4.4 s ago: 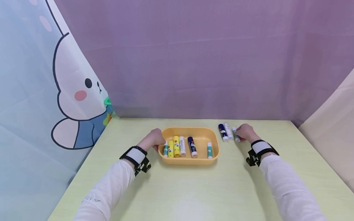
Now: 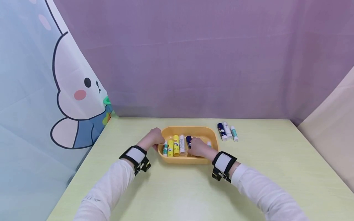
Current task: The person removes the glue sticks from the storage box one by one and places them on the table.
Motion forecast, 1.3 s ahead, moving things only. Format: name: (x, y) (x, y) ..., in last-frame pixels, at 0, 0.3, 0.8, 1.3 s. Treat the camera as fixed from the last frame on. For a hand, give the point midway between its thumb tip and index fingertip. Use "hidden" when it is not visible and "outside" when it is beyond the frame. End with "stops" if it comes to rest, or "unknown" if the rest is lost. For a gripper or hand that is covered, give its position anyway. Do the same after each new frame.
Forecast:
navy blue glue stick: (190, 144) (190, 144) (190, 145) (197, 136)
right hand: (190, 147) (189, 147) (190, 148) (196, 139)

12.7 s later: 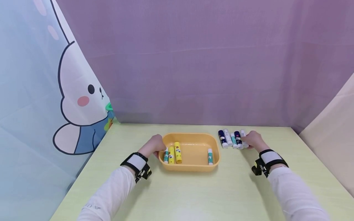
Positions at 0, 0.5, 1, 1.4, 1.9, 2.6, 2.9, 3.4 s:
right hand: (244, 140) (243, 143) (244, 143) (244, 143) (243, 144) (244, 141) (243, 130) (228, 114)

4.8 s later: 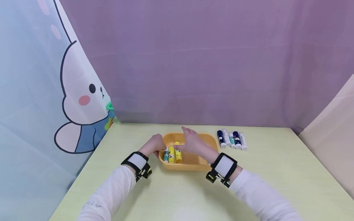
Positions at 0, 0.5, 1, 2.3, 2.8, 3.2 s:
large yellow glue stick: (178, 153) (178, 153) (178, 152) (178, 151) (182, 143) (190, 135)
right hand: (177, 136) (175, 143) (177, 146) (176, 150) (179, 141) (187, 131)

